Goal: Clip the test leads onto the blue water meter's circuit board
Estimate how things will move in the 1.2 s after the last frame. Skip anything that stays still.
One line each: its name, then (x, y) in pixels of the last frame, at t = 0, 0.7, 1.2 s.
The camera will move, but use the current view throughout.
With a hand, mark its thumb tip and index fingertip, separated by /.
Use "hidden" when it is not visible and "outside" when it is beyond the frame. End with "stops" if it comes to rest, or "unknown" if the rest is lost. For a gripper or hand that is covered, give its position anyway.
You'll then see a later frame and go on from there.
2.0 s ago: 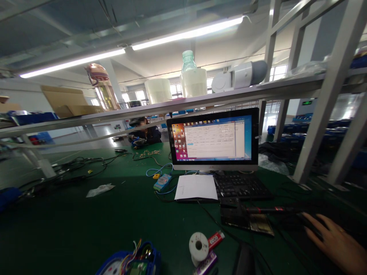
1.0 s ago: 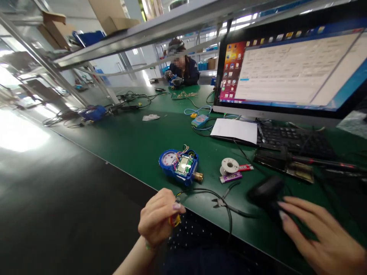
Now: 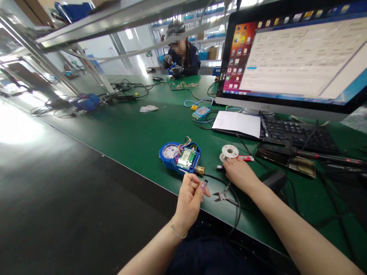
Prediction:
test leads with yellow and green clips: (203, 186) (213, 188) (214, 191)
purple lighter: (221, 167) (226, 193) (224, 197)
left hand: (205, 182)/(199, 185) (216, 185)/(206, 188) (220, 187)/(208, 190)
right hand: (226, 169)/(225, 170) (229, 176)/(226, 203) (222, 183)/(223, 207)

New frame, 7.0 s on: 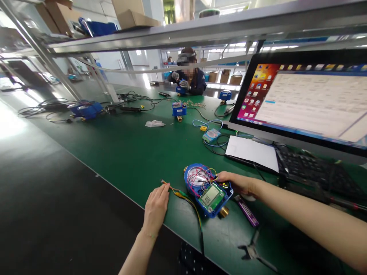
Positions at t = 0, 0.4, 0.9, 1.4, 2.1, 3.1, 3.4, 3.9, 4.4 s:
blue water meter with open circuit board: (207, 190) (212, 184) (210, 184) (208, 187) (218, 188) (213, 187) (211, 186) (209, 189) (210, 188)
test leads with yellow and green clips: (181, 196) (180, 196) (181, 209) (199, 259) (204, 237) (202, 239) (196, 228) (196, 231) (195, 232)
left hand: (167, 193)/(170, 184) (162, 190)/(167, 186) (178, 187)/(175, 186) (199, 205)/(207, 201) (213, 203)/(217, 202) (209, 207)/(210, 210) (207, 199)/(208, 202) (207, 207)/(208, 209) (206, 207)/(207, 209)
right hand: (217, 182)/(216, 186) (220, 177)/(214, 177) (225, 176)/(214, 172) (228, 181)/(217, 171) (222, 204)/(221, 202) (212, 210)/(230, 182) (211, 202)/(227, 177) (213, 207)/(223, 183) (212, 205)/(222, 182)

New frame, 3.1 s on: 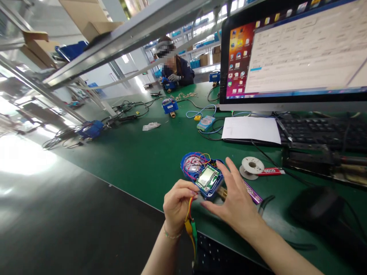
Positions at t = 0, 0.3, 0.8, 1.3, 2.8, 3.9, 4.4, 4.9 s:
test leads with yellow and green clips: (190, 225) (189, 216) (189, 219) (188, 219) (189, 218) (190, 213) stops
left hand: (196, 195)/(195, 197) (196, 187)/(196, 190) (197, 195)/(198, 197) (197, 195)/(198, 197) (196, 195)/(198, 195) (199, 191)/(199, 193) stops
right hand: (206, 197)/(216, 166) (206, 189)/(215, 162) stops

